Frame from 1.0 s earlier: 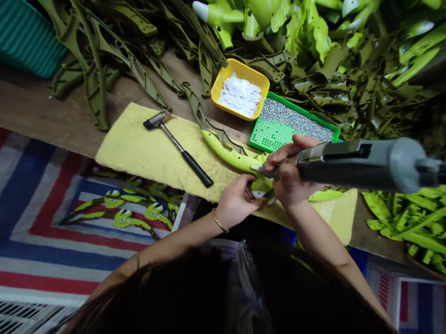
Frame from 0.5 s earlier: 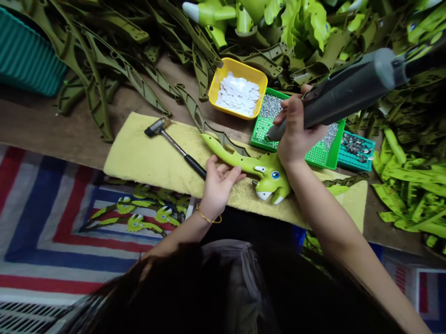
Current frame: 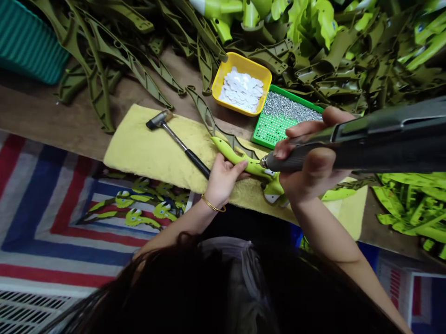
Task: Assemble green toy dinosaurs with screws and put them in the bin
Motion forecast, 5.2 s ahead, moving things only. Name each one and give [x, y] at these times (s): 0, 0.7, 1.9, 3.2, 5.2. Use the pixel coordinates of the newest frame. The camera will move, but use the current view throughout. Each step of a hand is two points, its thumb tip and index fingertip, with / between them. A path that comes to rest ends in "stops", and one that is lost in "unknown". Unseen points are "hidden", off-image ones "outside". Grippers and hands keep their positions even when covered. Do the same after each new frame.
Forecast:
assembled green dinosaur toy: [270, 180] [279, 177] [284, 183] [298, 180] [61, 211]
gray electric screwdriver: [369, 141] [348, 83] [354, 82] hidden [365, 40]
left hand: [252, 161]/[236, 155] [248, 153]/[232, 149] [247, 153]/[234, 152] [243, 159]/[234, 156] [75, 253]/[98, 243]
right hand: [321, 157]/[334, 116] [300, 93]/[304, 82] [306, 88]/[308, 83] unknown

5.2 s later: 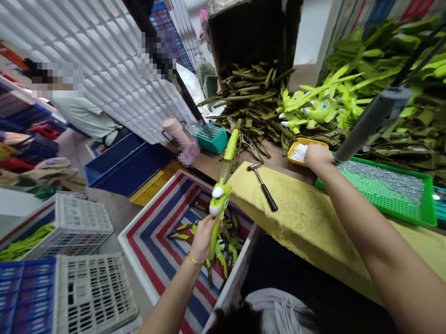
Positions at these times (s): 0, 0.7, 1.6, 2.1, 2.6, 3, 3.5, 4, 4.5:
assembled green dinosaur toy: [220, 197] [244, 186] [233, 197] [230, 224] [232, 233] [242, 226] [254, 220] [243, 229] [215, 236]
black-handled hammer: [263, 185] [263, 185] [262, 183] [284, 182] [294, 209] [293, 205] [295, 198] [325, 194] [280, 185]
left hand: [221, 216]/[220, 222] [244, 201]/[247, 210] [233, 215]/[230, 223] [224, 242]/[219, 242] [226, 247]/[217, 246] [237, 240]/[229, 243] [249, 236]/[240, 241] [238, 244]/[228, 241] [208, 255]/[206, 249]
right hand: [309, 153]/[308, 153] [254, 196]/[250, 196] [262, 200]/[268, 195] [292, 200]/[292, 191] [308, 235]/[303, 217] [308, 233]/[299, 214] [305, 246]/[294, 226] [334, 232]/[339, 210] [283, 202]/[283, 189]

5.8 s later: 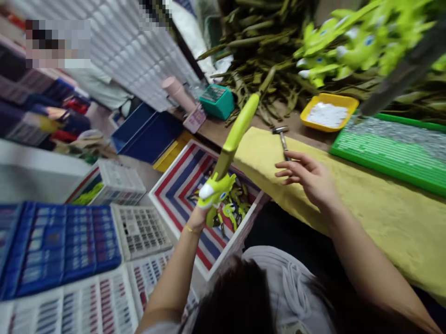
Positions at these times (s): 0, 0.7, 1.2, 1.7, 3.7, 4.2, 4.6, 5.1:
assembled green dinosaur toy: [217, 189] [208, 207] [214, 192] hidden hidden hidden hidden hidden
phone in pink case: [194, 119] [194, 119] [194, 119] [193, 117] hidden hidden hidden [204, 132]
left hand: [208, 202]/[218, 203] [212, 211]/[211, 211] [219, 183]/[218, 183] [182, 114]/[188, 121] unknown
right hand: [287, 162]/[284, 154] [285, 173]/[285, 169] stops

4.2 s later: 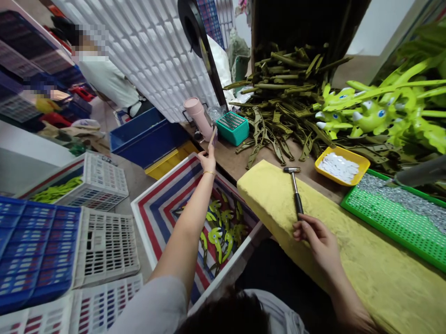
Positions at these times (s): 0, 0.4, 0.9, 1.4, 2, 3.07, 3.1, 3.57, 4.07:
phone in pink case: hidden hidden [215, 156] [219, 153] [218, 154] [243, 178] [249, 181] [274, 193] [260, 187]
right hand: [303, 223]/[299, 218] [302, 223]/[299, 218] [302, 223]/[299, 218] [303, 222]/[300, 217] [303, 223]/[298, 218] [305, 223]/[297, 217] [305, 223]/[297, 217] [309, 233]/[301, 224] [313, 233]/[305, 224]

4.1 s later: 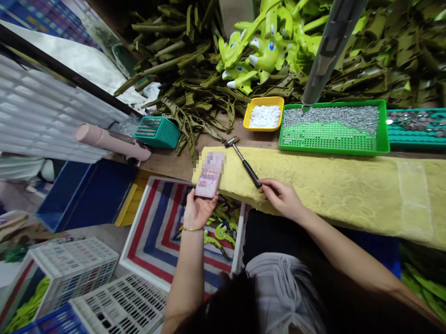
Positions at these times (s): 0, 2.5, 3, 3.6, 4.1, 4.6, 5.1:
lime green dinosaur shell half: hidden hidden hidden outside [343, 177] [337, 173] [337, 172]

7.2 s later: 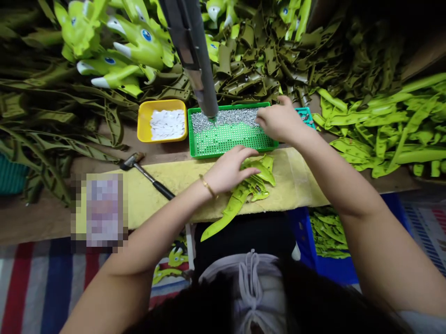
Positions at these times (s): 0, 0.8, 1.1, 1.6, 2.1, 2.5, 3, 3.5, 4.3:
phone in pink case: [103, 210] [103, 210] [110, 191] [105, 209] stops
lime green dinosaur shell half: [248, 186] [258, 173] [254, 172] [251, 175] [253, 176] [262, 173] [267, 170] [260, 174] [258, 174]
olive green curved plastic piece: hidden hidden hidden outside [143, 178] [215, 185] [200, 182] [200, 180] [198, 174]
left hand: [256, 172]/[255, 159] [215, 187]/[215, 175] [109, 185]/[105, 182] [5, 168]/outside [152, 205]/[133, 198] [215, 195]/[215, 177] [238, 185]/[242, 171] [238, 186]/[244, 173] [236, 182]/[244, 171]
right hand: [259, 122]/[262, 128] [258, 182]/[256, 179] [257, 184]/[257, 180] [256, 188]/[255, 184] [256, 189]/[253, 187] [263, 190]/[259, 190] [265, 187]/[261, 189] [260, 176]/[255, 170] [255, 177]/[251, 169]

